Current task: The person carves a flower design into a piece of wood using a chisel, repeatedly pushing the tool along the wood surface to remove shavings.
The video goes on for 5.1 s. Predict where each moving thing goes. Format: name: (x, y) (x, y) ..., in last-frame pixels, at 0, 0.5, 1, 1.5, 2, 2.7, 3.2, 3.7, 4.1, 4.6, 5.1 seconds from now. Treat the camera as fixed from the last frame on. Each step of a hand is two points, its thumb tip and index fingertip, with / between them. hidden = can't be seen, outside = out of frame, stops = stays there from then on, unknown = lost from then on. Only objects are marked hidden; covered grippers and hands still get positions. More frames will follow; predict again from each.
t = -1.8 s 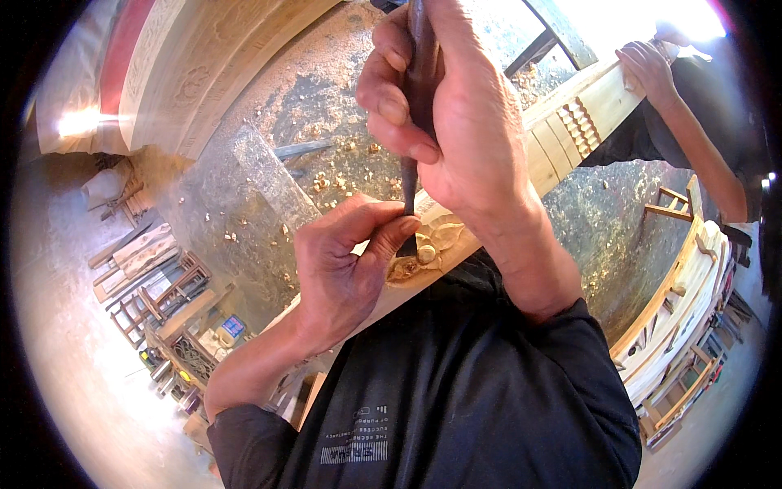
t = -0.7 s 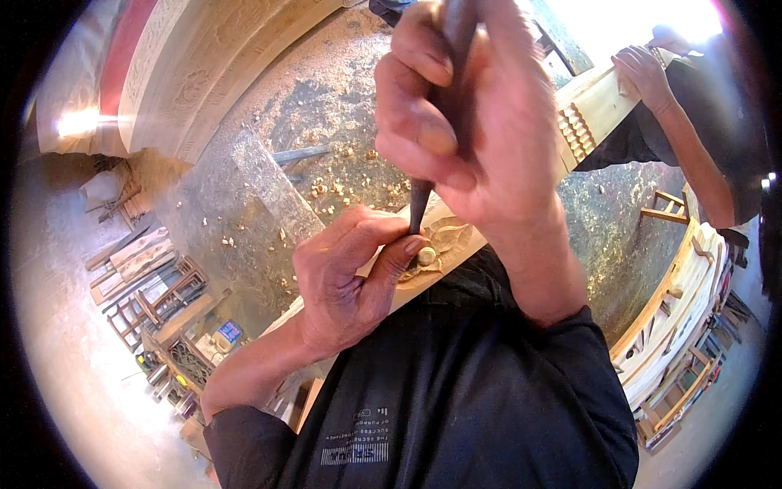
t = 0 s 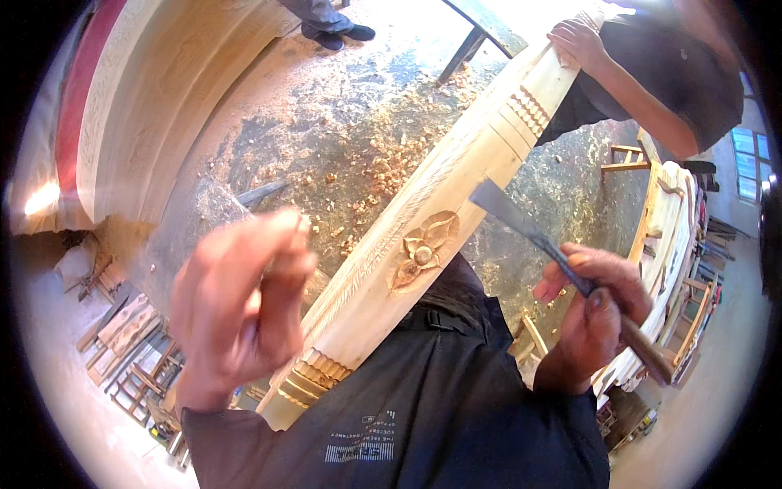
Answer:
flat chisel with dark wooden handle: (577, 280) (563, 310) (357, 153) (351, 136) (352, 139) (347, 142) (350, 145) (344, 147) (349, 145) (360, 133) (320, 411)
left hand: (314, 262)/(302, 239) (380, 333)/(395, 313) (395, 238)/(397, 241) (388, 216)/(397, 236) (385, 219)/(391, 237) (386, 227)/(389, 240) (384, 229)/(387, 236) (385, 231)/(389, 236) (384, 229)/(387, 242) (383, 218)/(379, 213) (352, 386)/(315, 345)
right hand: (596, 294)/(567, 253) (525, 292)/(511, 288) (301, 123)/(350, 161) (351, 32)/(315, 107) (348, 32)/(318, 115) (352, 26)/(331, 121) (355, 26)/(342, 128) (351, 26)/(337, 131) (355, 32)/(333, 124) (321, 100)/(344, 124) (322, 433)/(303, 408)

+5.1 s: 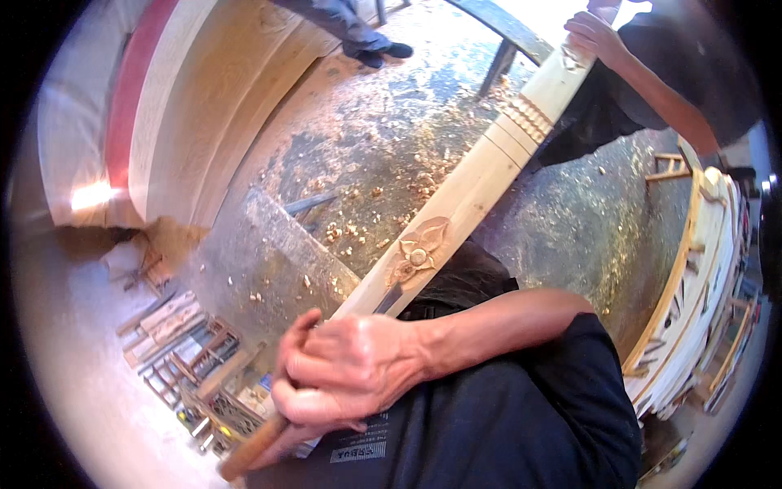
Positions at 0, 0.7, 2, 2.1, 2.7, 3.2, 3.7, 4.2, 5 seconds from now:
flat chisel with dark wooden handle: (318, 383) (393, 379) (438, 374) (437, 374) (437, 379) (434, 382) (432, 374) (434, 382) (428, 374)
left hand: (357, 371)/(328, 329) (411, 380)/(391, 366) (467, 377)/(442, 366) (466, 376)/(441, 365) (465, 375)/(439, 362) (469, 381)/(439, 366) (467, 383)/(436, 368) (465, 382)/(432, 366) (460, 390)/(424, 374)
right hand: (310, 397)/(294, 367) (386, 401)/(374, 382) (433, 411)/(409, 388) (433, 408)/(409, 387) (433, 414)/(403, 391) (424, 407)/(402, 390) (421, 394)/(399, 385) (424, 412)/(394, 391) (407, 395)/(395, 381)

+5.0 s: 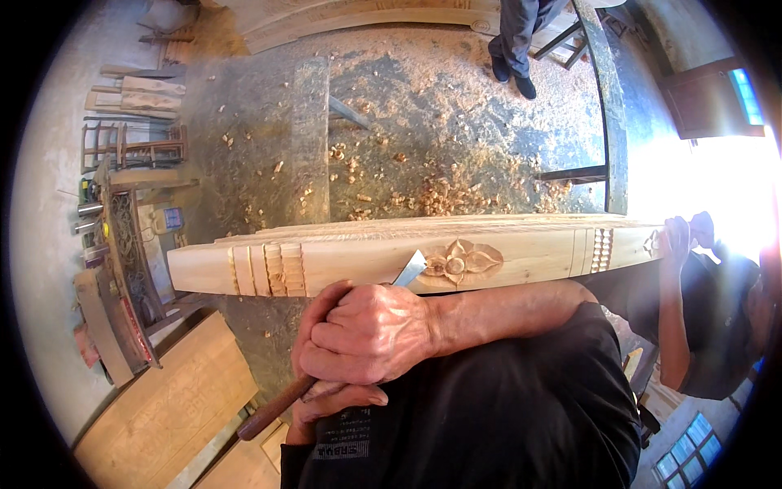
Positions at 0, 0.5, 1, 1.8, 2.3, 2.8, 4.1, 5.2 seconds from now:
flat chisel with dark wooden handle: (337, 352) (329, 337) (406, 358) (441, 362) (603, 403) (537, 364) (545, 304) (572, 341)
left hand: (342, 381)/(318, 339) (324, 369)/(297, 326) (371, 354)/(372, 320) (389, 223)/(386, 219) (449, 336)/(454, 318) (441, 314)/(468, 297) (443, 291)/(456, 269) (461, 345)/(450, 324)
right hand: (327, 369)/(329, 350) (325, 363)/(314, 334) (381, 385)/(409, 360) (421, 382)/(441, 358) (585, 414)/(565, 385) (515, 378)/(518, 330) (524, 296)/(506, 282) (561, 342)/(544, 328)

